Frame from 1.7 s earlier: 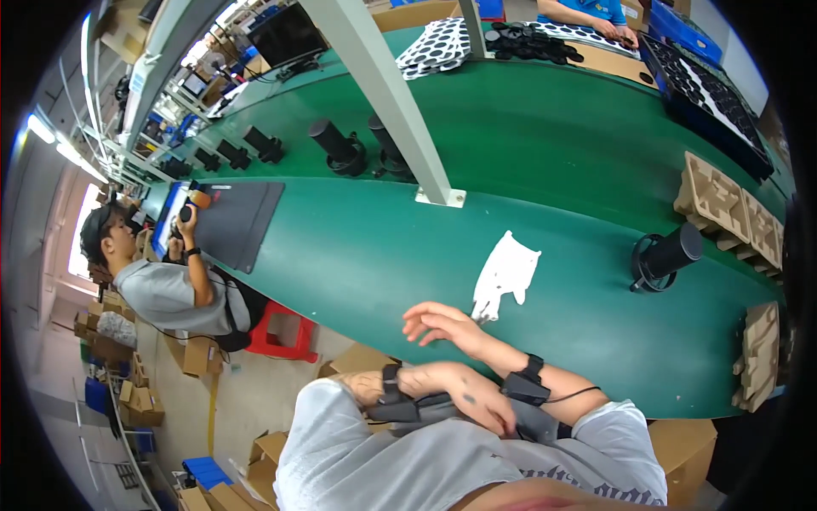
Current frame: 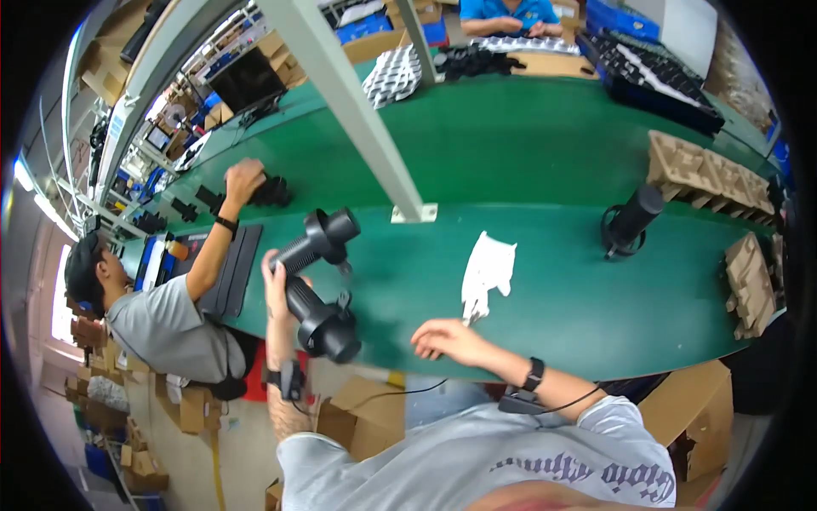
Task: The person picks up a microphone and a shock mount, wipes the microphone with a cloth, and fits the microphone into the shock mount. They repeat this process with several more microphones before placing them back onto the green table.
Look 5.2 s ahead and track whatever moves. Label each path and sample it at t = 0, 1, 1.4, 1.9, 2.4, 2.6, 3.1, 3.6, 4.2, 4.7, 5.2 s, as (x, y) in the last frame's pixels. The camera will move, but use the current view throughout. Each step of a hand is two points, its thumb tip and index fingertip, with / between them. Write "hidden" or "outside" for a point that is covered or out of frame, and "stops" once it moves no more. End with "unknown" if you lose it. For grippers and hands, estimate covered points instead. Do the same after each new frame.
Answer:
black microphone with shock mount: (317, 241) (482, 373) (485, 381) (510, 378) (488, 373) (489, 369) (510, 365) (487, 368) (537, 319) (537, 309) (550, 331)
black microphone with shock mount: (319, 319) (426, 418) (434, 419) (454, 416) (454, 412) (454, 416) (461, 412) (454, 414) (460, 396) (460, 393) (449, 395)
left hand: (283, 262)/(285, 249) (428, 334)/(440, 295) (428, 335)/(471, 309) (454, 345)/(473, 312) (438, 345)/(447, 298) (438, 325)/(462, 292) (465, 327)/(476, 294) (461, 324)/(483, 295) (510, 349)/(540, 351) (517, 344)/(545, 346) (485, 344)/(522, 372)
right hand: (421, 340)/(414, 341) (513, 427)/(519, 398) (513, 436)/(518, 433) (526, 447)/(537, 445) (518, 420)/(541, 392) (512, 421)/(520, 412) (521, 417)/(523, 418) (544, 388)/(581, 336) (516, 371)/(546, 313) (524, 357)/(548, 310) (565, 366)/(587, 316)

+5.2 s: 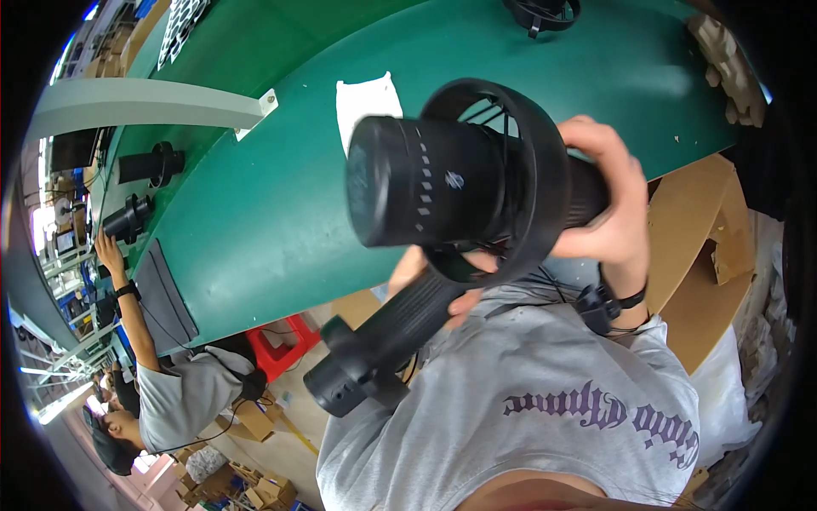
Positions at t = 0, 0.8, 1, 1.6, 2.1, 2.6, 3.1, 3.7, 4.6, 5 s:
black microphone with shock mount: (485, 183) (363, 262) (311, 268) (263, 266) (263, 271) (270, 273) (295, 254) (274, 252) (283, 294) (275, 291)
black microphone with shock mount: (380, 345) (363, 410) (354, 408) (324, 403) (326, 402) (328, 405) (345, 402) (354, 397) (366, 418) (358, 419)
white cloth glove: (365, 102) (365, 102) (374, 157) (426, 132) (475, 247) (470, 308) (459, 299) (455, 221) (479, 233) (471, 225)
left hand: (407, 229)/(474, 250) (336, 304)/(434, 305) (308, 312)/(399, 294) (260, 338)/(345, 259) (285, 344)/(347, 246) (290, 352)/(360, 247) (298, 336)/(362, 244) (301, 333)/(356, 257) (305, 357)/(361, 294) (298, 358)/(354, 297)
right hand: (533, 232)/(539, 142) (353, 152)/(337, 153) (355, 150)/(329, 150) (389, 149)/(387, 139) (425, 219)/(441, 208) (421, 232)/(404, 277) (414, 263)/(388, 287) (445, 180)/(429, 150) (474, 190)/(473, 176) (497, 179)/(478, 182)

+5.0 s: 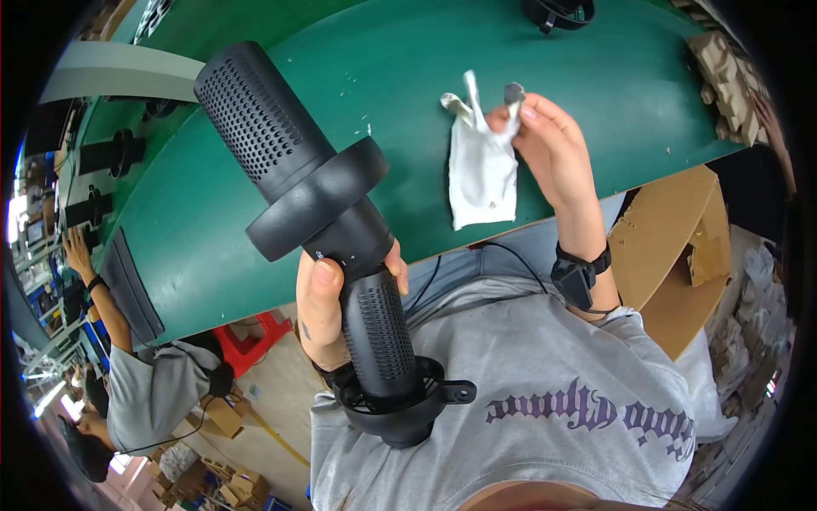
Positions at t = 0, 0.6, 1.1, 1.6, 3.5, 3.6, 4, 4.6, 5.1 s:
black microphone with shock mount: (304, 172) (313, 139) (329, 136) (318, 152) (609, 55) (610, 55) (624, 80) stops
black microphone with shock mount: (386, 360) (384, 344) (380, 342) (346, 338) (279, 276) (277, 271) (317, 255) (439, 185) (384, 192)
white cloth glove: (483, 166) (475, 220) (380, 197) (374, 232) (303, 190) stops
left hand: (316, 271)/(376, 215) (308, 223)/(395, 195) (301, 230)/(413, 217) (292, 234)/(384, 199) (140, 214)/(182, 163) (135, 208)/(179, 157) (164, 146)/(231, 114) (276, 329)/(269, 149) (373, 294)/(321, 250)
right hand: (517, 110)/(497, 114) (481, 144)/(466, 164) (413, 207)/(388, 184) (417, 228)/(364, 207) (586, 62)/(619, 46) (585, 63)/(617, 46) (401, 304)/(381, 194) (435, 209)/(422, 183) (435, 212)/(391, 196)

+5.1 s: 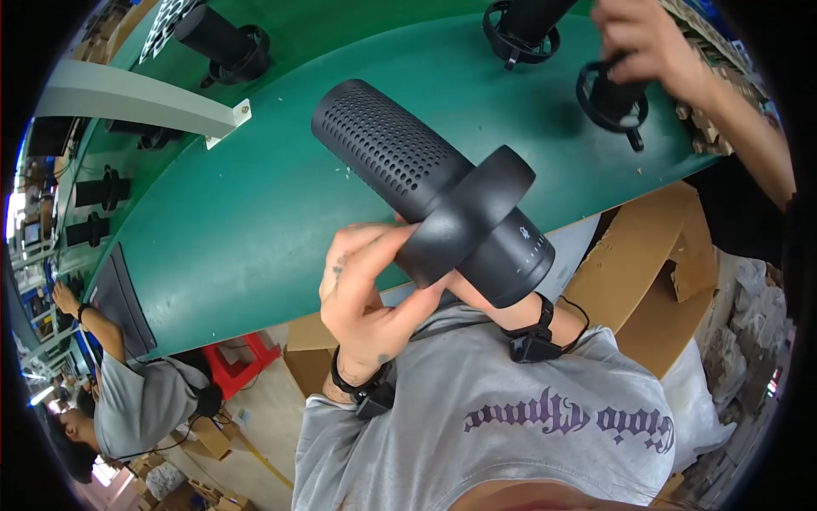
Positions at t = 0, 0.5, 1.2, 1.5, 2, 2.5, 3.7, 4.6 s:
black microphone with shock mount: (440, 194) (471, 235) (473, 229) (470, 246) (446, 253) (438, 260) (359, 240) (541, 161)
left hand: (438, 273)/(412, 225) (464, 312)/(433, 239) (477, 316)/(457, 300) (463, 334)/(492, 334) (459, 364)/(478, 370) (448, 380)/(449, 376) (285, 314)/(392, 338) (349, 292)/(331, 240)
right hand: (472, 218)/(433, 205) (487, 115)/(423, 132) (510, 123)/(452, 134) (517, 124)/(465, 126) (479, 129)/(444, 123) (465, 139)/(423, 137) (373, 165)/(361, 130) (529, 181)/(615, 46)

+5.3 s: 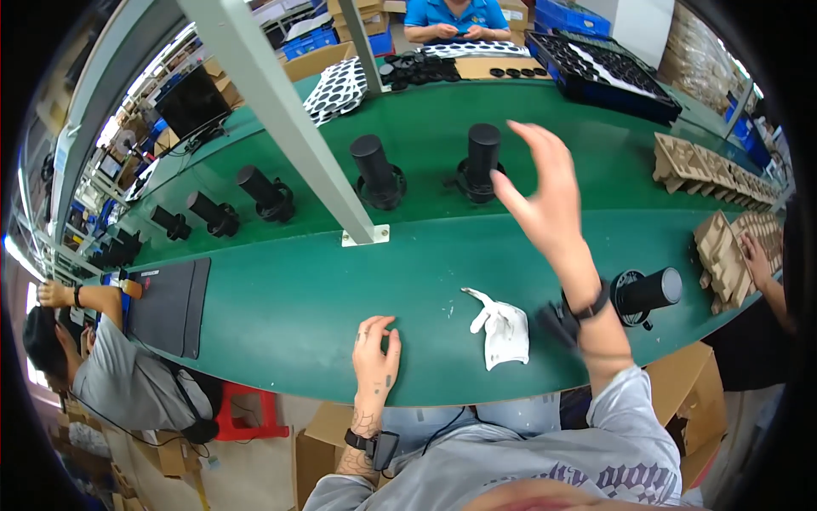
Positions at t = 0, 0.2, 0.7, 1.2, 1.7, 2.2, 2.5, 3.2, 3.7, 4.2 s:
black microphone with shock mount: (377, 172) (377, 172) (397, 185) (533, 323) (538, 351) (550, 351) (548, 354) (545, 378) stops
black microphone with shock mount: (481, 164) (488, 173) (443, 217) (572, 389) (564, 412) (570, 420) (567, 422) (567, 441) (570, 427) hidden
left hand: (393, 330)/(390, 317) (401, 326)/(402, 318) (403, 326)/(403, 321) (492, 369)/(449, 297) (518, 415)/(488, 356) (524, 413)/(530, 378) (513, 411)/(543, 398) (511, 441)/(519, 451) (515, 437)/(499, 372) (510, 426)/(531, 432)
right hand: (520, 173)/(530, 141) (475, 130)/(483, 138) (402, 177)/(387, 160) (607, 315)/(606, 272) (591, 333)/(576, 286) (592, 337)/(567, 282) (592, 340)/(565, 284) (593, 353)/(564, 296) (599, 363)/(593, 299) (596, 356)/(588, 288)

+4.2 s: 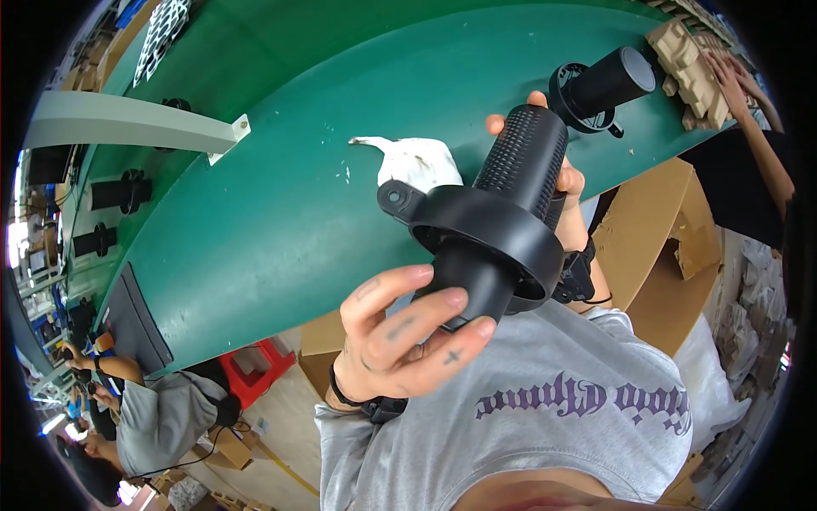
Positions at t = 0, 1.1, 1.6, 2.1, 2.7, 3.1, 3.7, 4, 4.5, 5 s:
black microphone with shock mount: (498, 227) (498, 195) (447, 190) (445, 201) (345, 201) (234, 356) (275, 464) (279, 482) (317, 496) (326, 506)
black microphone with shock mount: hidden (524, 273) (506, 268) (503, 251) (496, 238) (421, 210) (401, 264) (397, 285) (414, 294) (404, 305)
left hand: (469, 307)/(495, 322) (446, 289)/(469, 284) (460, 295)/(396, 242) (410, 293)/(369, 222) (391, 276)/(398, 234) (272, 342)/(255, 239) (346, 470)/(226, 422) (345, 483)/(223, 441) (413, 489)/(284, 486) (413, 487)/(311, 503)
right hand: (565, 179)/(525, 86) (576, 163)/(505, 100) (486, 102)/(447, 120) (501, 125)/(458, 108) (508, 71)/(471, 72) (523, 101)/(498, 103) (485, 152)/(443, 150) (515, 184)/(468, 161) (482, 166)/(455, 173) (438, 171)/(404, 187)

